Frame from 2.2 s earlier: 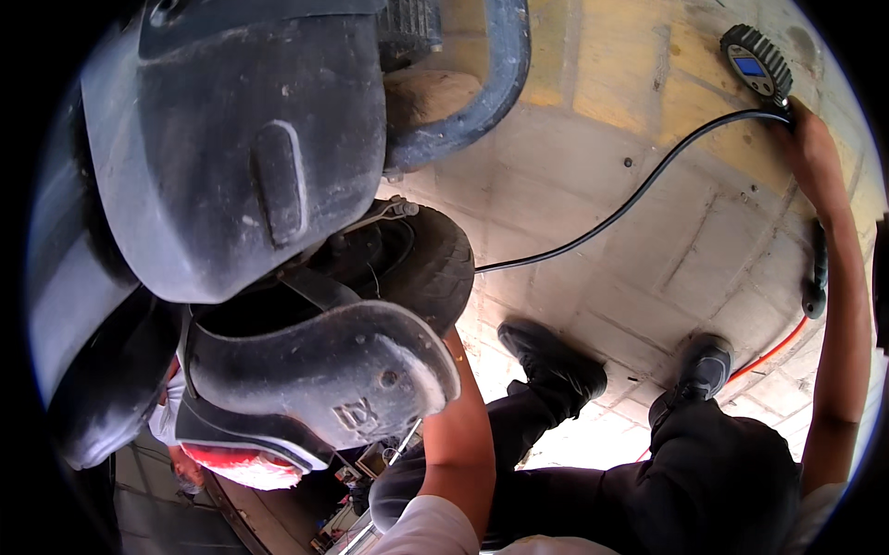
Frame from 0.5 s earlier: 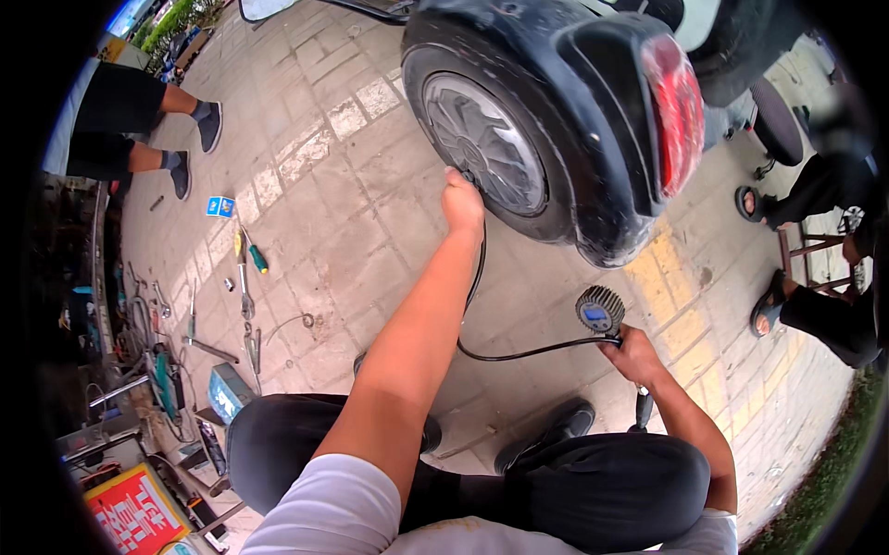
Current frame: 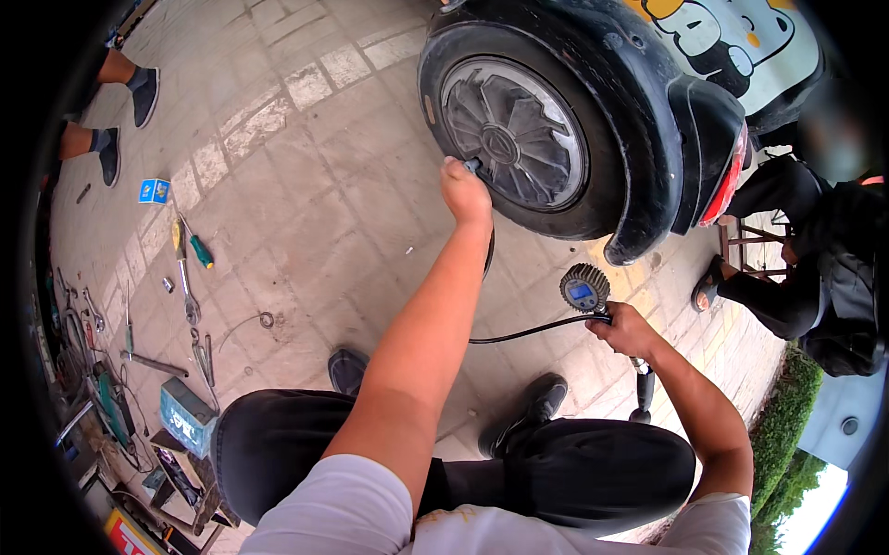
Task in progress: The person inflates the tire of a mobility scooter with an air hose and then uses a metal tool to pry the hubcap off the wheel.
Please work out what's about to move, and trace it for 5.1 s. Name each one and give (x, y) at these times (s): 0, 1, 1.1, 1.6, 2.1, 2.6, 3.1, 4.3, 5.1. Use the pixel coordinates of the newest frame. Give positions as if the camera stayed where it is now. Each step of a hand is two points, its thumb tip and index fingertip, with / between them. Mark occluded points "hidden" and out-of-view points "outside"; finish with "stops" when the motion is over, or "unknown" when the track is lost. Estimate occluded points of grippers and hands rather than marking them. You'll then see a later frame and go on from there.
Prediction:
tire inflator with gauge and air hose: (589, 302) (527, 280) (520, 280) (510, 273) (510, 266) (508, 289) (542, 311) (560, 293) (360, 312)
left hand: (448, 159)/(465, 165) (475, 185)/(452, 166) (480, 202)/(455, 178) (482, 189)/(452, 168) (467, 177)/(454, 158) (365, 281)/(366, 278) (405, 210)/(398, 201) (256, 453)/(256, 454) (218, 439)/(240, 437)
right hand: (588, 324)/(601, 327) (521, 310)/(531, 314) (513, 309)/(522, 312) (507, 303)/(516, 303) (517, 297)/(530, 294) (537, 323)/(538, 314) (548, 356)/(547, 329) (514, 336)/(509, 337) (293, 342)/(296, 318)

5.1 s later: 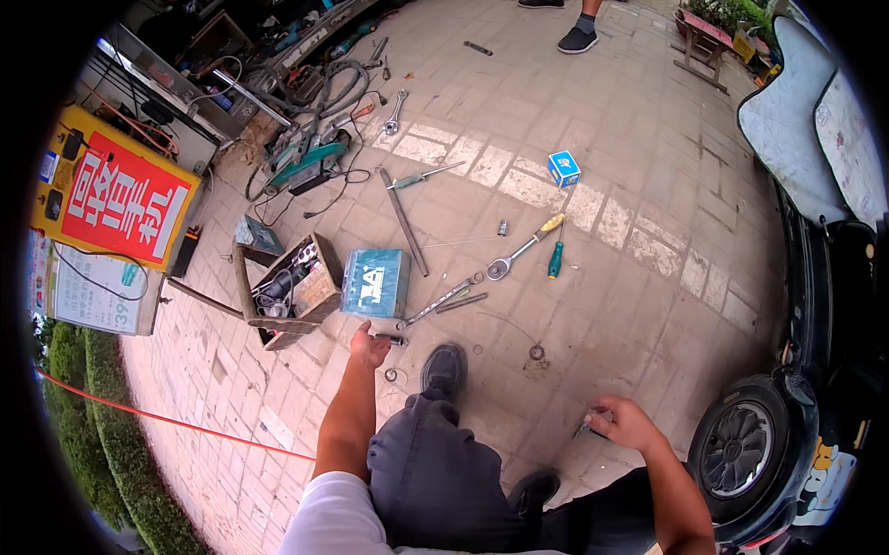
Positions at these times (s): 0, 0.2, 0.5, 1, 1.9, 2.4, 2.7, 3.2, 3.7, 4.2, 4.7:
teal box with white lettering: (375, 283) (376, 282) (370, 212) (380, 185) stops
wooden toolbox with tools: (292, 290) (292, 290) (292, 290) (291, 286) (360, 293) (365, 303) (365, 303) (365, 303) (365, 303) hidden hidden
long twisted metal pry bar: hidden hidden hidden hidden hidden hidden hidden hidden (767, 380) (746, 407) (723, 456)
left hand: (368, 317)/(374, 334) (375, 301)/(382, 318) (386, 199)/(380, 197) (244, 299)/(252, 306) (373, 351)/(360, 353) (356, 321)/(353, 331) (352, 312)/(350, 321) (318, 368)/(316, 384) (697, 415)/(687, 401) (771, 382)/(757, 387) (760, 435)/(754, 444)
right hand: (589, 418)/(595, 404) (584, 409)/(590, 397) (569, 402)/(574, 389) (569, 400)/(572, 388) (566, 400)/(573, 386) (571, 409)/(577, 391) (565, 409)/(574, 398) (577, 404)/(587, 393) (720, 414)/(714, 387) (702, 442)/(689, 436) (671, 488)/(675, 485)

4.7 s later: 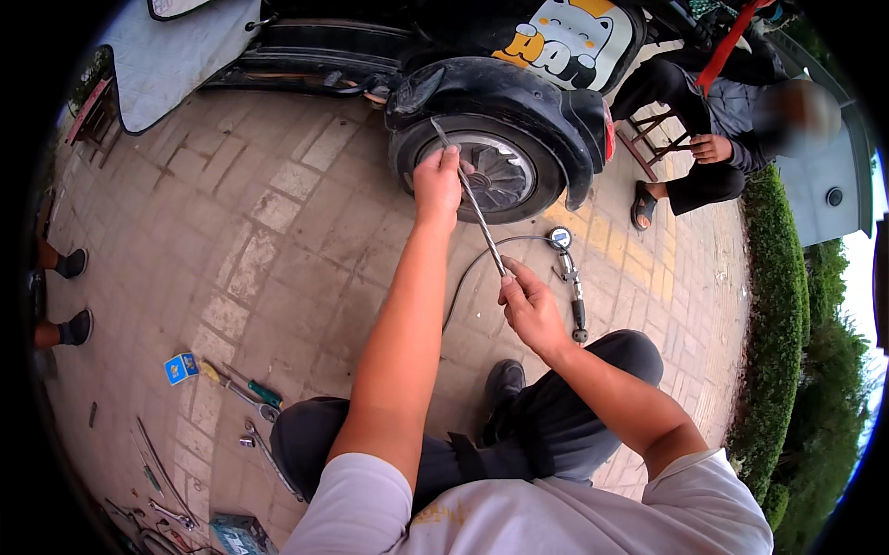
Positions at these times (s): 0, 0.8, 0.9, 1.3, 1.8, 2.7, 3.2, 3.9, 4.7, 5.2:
long twisted metal pry bar: (474, 205) (479, 187) (479, 181) (475, 176) (518, 166) (471, 205) (482, 212) (485, 200) (454, 218) (561, 244)
left hand: (458, 148)/(469, 153) (469, 152)/(464, 165) (473, 158)/(470, 173) (480, 169)/(492, 183) (446, 153)/(457, 164) (452, 161)/(463, 168) (461, 167)/(473, 180) (462, 157)/(473, 160) (438, 167)/(449, 170) (517, 189)/(531, 196)
right hand: (503, 281)/(501, 265) (508, 242)/(500, 250) (507, 232)/(500, 243) (509, 229)/(501, 242) (579, 213)/(558, 195) (521, 291)/(512, 274) (532, 291)/(523, 274) (530, 286)/(522, 269) (489, 298)/(482, 287) (607, 304)/(589, 287)

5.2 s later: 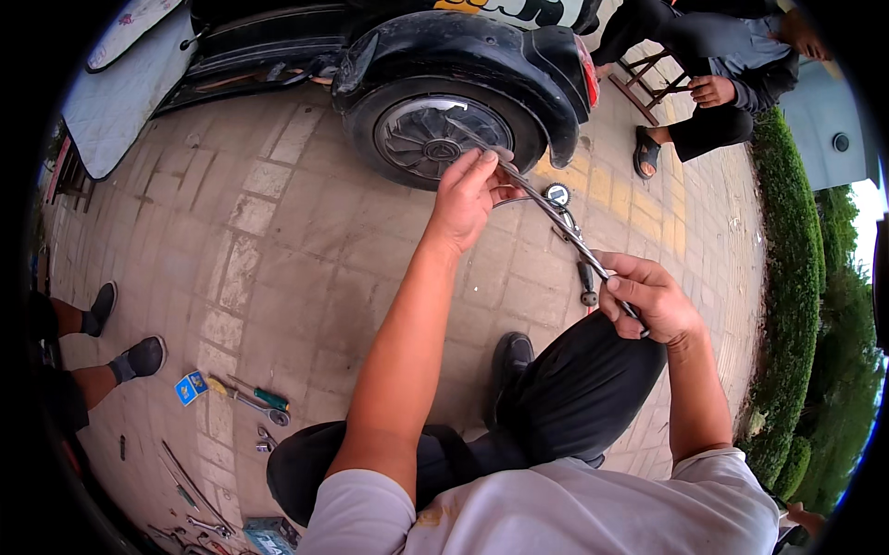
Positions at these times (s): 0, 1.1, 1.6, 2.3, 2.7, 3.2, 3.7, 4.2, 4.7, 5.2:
long twisted metal pry bar: (549, 212) (547, 202) (518, 182) (528, 164) (526, 163) (528, 165) (573, 220) (585, 174) (542, 161) (538, 157)
left hand: (491, 153)/(509, 159) (385, 149)/(357, 145) (373, 137)/(350, 124) (368, 161)/(351, 138) (369, 162)/(354, 137) (363, 161)/(345, 143) (371, 145)/(349, 130) stops
right hand: (609, 281)/(587, 260) (589, 247)/(589, 242) (550, 209)/(561, 216) (563, 183)/(581, 187) (564, 179)/(584, 182) (568, 185)/(585, 190) (628, 255)/(638, 263) (638, 200)/(648, 205) (575, 167)/(592, 168) (575, 165)/(600, 161)

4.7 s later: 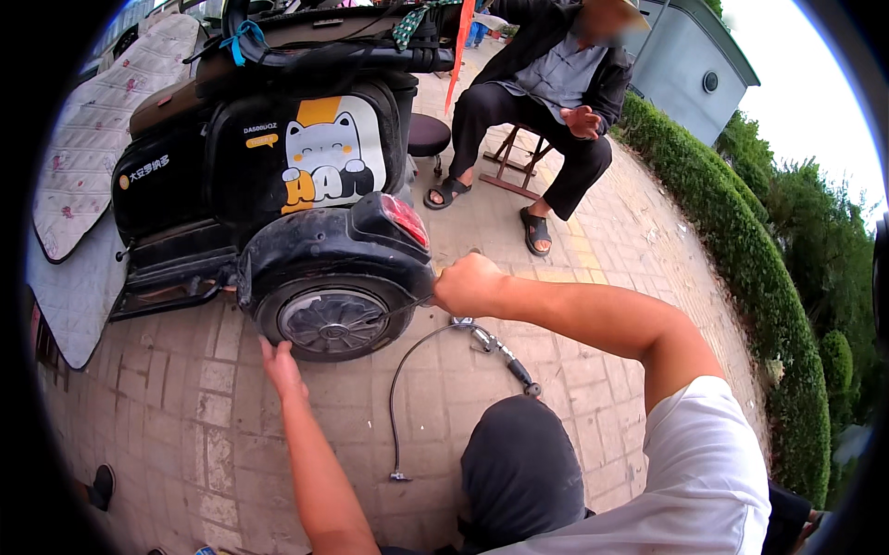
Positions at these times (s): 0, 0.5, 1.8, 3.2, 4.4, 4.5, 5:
long twisted metal pry bar: (410, 307) (410, 302) (411, 295) (458, 294) (456, 291) (455, 293) (460, 277)
left hand: (287, 342)/(265, 332) (286, 337)/(262, 329) (289, 335)/(264, 326) (354, 322)/(362, 289) (343, 322)/(355, 300) stops
right hand: (437, 299)/(455, 290) (441, 295)/(462, 280) (442, 284)/(461, 266) (510, 294)/(529, 289) (498, 301)/(493, 291) (499, 304)/(494, 293) (511, 293)/(501, 271)

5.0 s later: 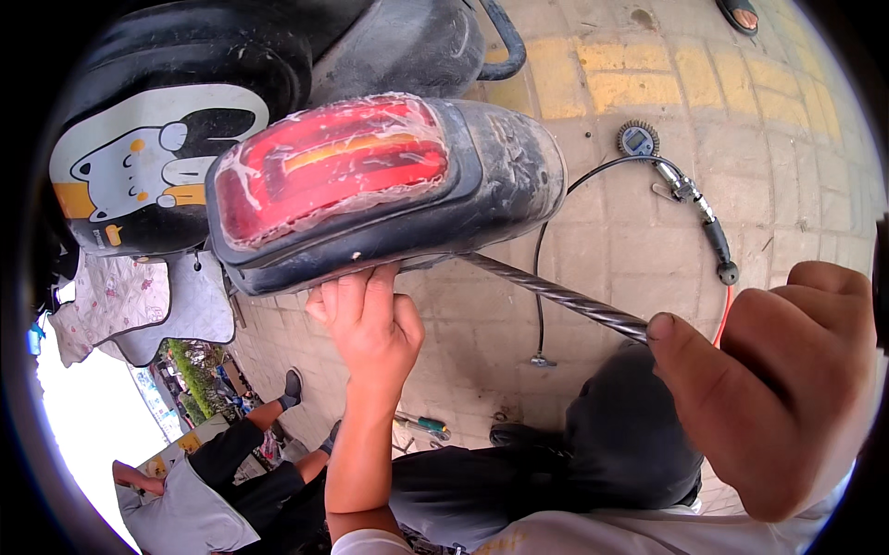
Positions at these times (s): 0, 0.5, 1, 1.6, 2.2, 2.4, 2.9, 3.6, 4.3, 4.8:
long twisted metal pry bar: (553, 293) (502, 315) (430, 338) (556, 333) (560, 292) (554, 265) (533, 288) (531, 307) (496, 270) (534, 356)
scooter wheel with gray hubcap: (417, 262) (417, 262) (417, 262) (417, 262) (398, 244) (394, 260) stops
left hand: (381, 297)/(392, 264) (400, 290)/(395, 255) (402, 286)/(402, 264) (359, 294)/(314, 279) (306, 277)/(321, 258) (330, 294)/(326, 278) (380, 292)/(348, 267) (362, 302)/(350, 267) (359, 305)/(352, 281) (330, 270)/(382, 257)
right hand: (694, 356)/(683, 321) (668, 382)/(666, 352) (567, 314)/(579, 247) (708, 381)/(728, 371) (697, 337)/(710, 321) (684, 297)/(693, 280) (660, 310)/(678, 300) (666, 333)/(678, 329) (672, 237)/(685, 211) (716, 414)/(733, 424)

